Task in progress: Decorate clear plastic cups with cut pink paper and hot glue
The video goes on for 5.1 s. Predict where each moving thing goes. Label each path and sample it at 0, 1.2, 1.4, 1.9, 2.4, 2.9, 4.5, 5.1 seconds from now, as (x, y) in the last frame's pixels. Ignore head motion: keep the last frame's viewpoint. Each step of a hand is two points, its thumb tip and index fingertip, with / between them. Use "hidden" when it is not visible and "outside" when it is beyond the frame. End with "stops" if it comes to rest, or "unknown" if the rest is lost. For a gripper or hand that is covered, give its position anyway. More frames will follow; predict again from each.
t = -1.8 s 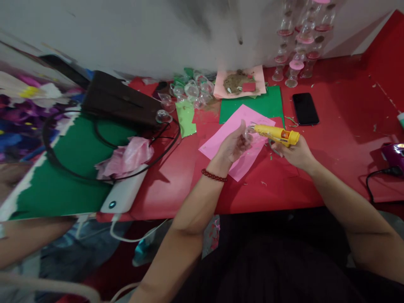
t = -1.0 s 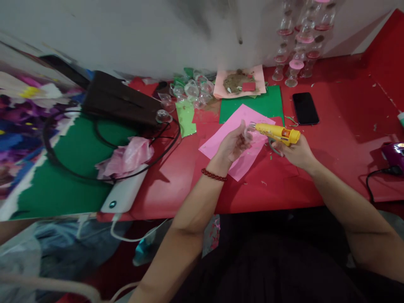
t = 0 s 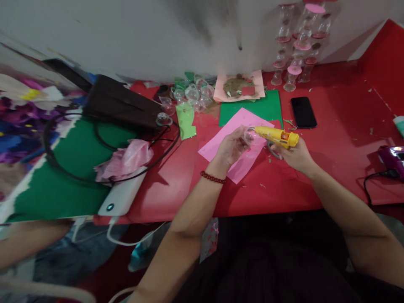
yellow hot glue gun: (279, 137) (279, 137) (280, 135) (281, 135) (281, 135) (278, 140) (330, 149) (330, 149)
clear plastic cup: (249, 136) (250, 134) (250, 133) (251, 133) (250, 133) (248, 132) (230, 127) (223, 115)
left hand: (245, 121)/(251, 129) (247, 129)/(249, 127) (246, 129)/(249, 127) (246, 128)/(249, 127) (247, 129)/(249, 127) (244, 128)/(244, 123) (231, 120)/(228, 119) (218, 114)/(216, 111)

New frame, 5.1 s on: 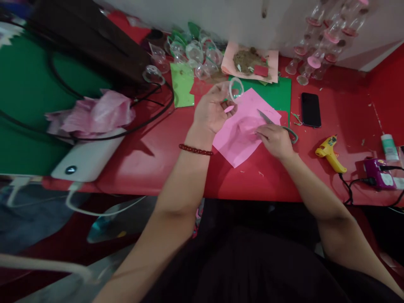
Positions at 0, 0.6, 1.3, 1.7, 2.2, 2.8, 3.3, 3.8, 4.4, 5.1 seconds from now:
clear plastic cup: (234, 91) (240, 113) (249, 119) (251, 127) (251, 130) (252, 122) (267, 121) (259, 116) (269, 119) (265, 114)
small pink paper piece: (251, 126) (249, 126) (253, 126) (255, 131) (255, 133) (257, 125) (269, 119) (260, 116) (269, 118) (266, 111)
left hand: (229, 89)/(228, 84) (242, 103)/(243, 105) (248, 122)/(252, 112) (249, 132)/(257, 125) (249, 133)/(257, 128) (256, 127)/(265, 110) (271, 135)/(268, 92) (256, 106)/(256, 107) (271, 126)/(267, 117) (267, 119)/(261, 110)
right hand: (259, 133)/(254, 136) (251, 139)/(245, 138) (258, 140)/(253, 142) (265, 137)/(259, 143) (272, 133)/(266, 140) (270, 122)/(266, 120) (267, 126)/(270, 116) (260, 130)/(266, 118) (265, 127)/(268, 119) (259, 119)/(267, 111)

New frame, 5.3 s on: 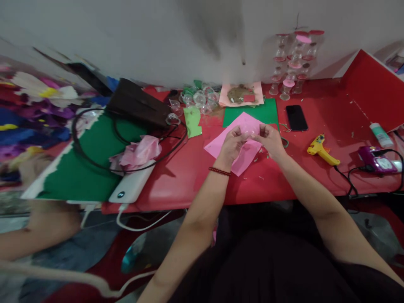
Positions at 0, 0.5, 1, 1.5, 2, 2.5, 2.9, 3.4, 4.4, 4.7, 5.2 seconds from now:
left hand: (250, 134)/(246, 130) (246, 133)/(243, 128) (247, 131)/(242, 127) (255, 134)/(248, 127) (254, 134)/(249, 128) (254, 135)/(247, 126) (252, 135)/(245, 124) (252, 134)/(245, 121) (253, 138)/(247, 125) stops
right hand: (247, 136)/(253, 131) (255, 134)/(259, 131) (258, 130)/(261, 133) (248, 137)/(257, 134) (248, 137)/(256, 135) (248, 137)/(258, 131) (251, 133)/(256, 132) (258, 135)/(261, 137) stops

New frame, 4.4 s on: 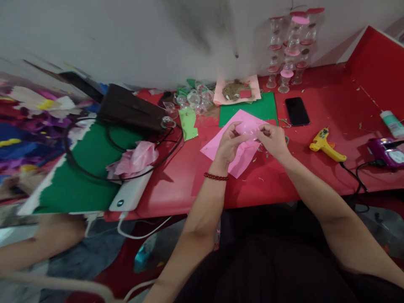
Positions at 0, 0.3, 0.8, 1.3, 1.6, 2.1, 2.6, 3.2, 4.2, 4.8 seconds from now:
clear plastic cup: (249, 131) (251, 132) (249, 134) (249, 135) (249, 133) (253, 140) (253, 145) (253, 148) (252, 131) (250, 129)
small pink paper piece: (250, 130) (251, 132) (250, 133) (249, 134) (250, 132) (254, 137) (255, 140) (254, 145) (252, 130) (251, 128)
left hand: (250, 136)/(244, 123) (248, 132)/(242, 122) (248, 132)/(242, 123) (249, 133)/(245, 124) (244, 130)/(243, 124) (249, 138)/(250, 132) (250, 140)/(251, 137) (256, 136)/(251, 139) (246, 135)/(243, 127) (249, 137)/(247, 124)
right hand: (256, 134)/(258, 136) (256, 133)/(258, 135) (256, 135)/(259, 137) (253, 136)/(255, 136) (255, 134)/(258, 136) (260, 136)/(265, 139) (259, 140)/(264, 142) (256, 139)/(256, 142) (255, 135)/(259, 134) unknown

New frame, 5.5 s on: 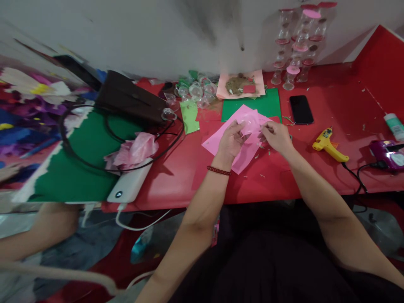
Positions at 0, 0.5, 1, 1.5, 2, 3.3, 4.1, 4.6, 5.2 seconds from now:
clear plastic cup: (248, 126) (242, 125) (237, 124) stops
small pink paper piece: (249, 123) (242, 120) (236, 118) (238, 117) (236, 117) (235, 117) (240, 120) (236, 121) (236, 120)
scissors with gray-green handles: (268, 132) (267, 132) (267, 110) (257, 127) stops
left hand: (246, 122)/(241, 123) (236, 118)/(231, 124) (234, 115)/(232, 116) (235, 113)/(233, 115) (231, 113)/(231, 113) (230, 113)/(230, 112) (235, 115)/(234, 115) (234, 115)/(231, 116) (231, 111)/(230, 113)
right hand: (261, 128)/(261, 132) (275, 142)/(274, 131) (258, 128)/(263, 111) (249, 136)/(254, 131) (250, 135)/(254, 131) (249, 137)/(256, 132) (251, 135)/(256, 133) (251, 140)/(255, 135) (249, 140)/(255, 134)

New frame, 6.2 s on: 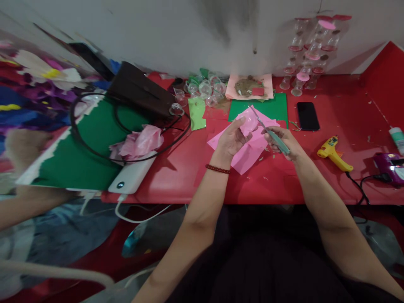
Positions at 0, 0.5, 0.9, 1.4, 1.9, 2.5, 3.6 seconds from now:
right hand: (257, 136)/(263, 134) (258, 140)/(262, 137) (258, 143)/(260, 138) (257, 144)/(260, 139) (259, 141)/(262, 137) (260, 143)/(261, 139) (260, 137)/(265, 134)

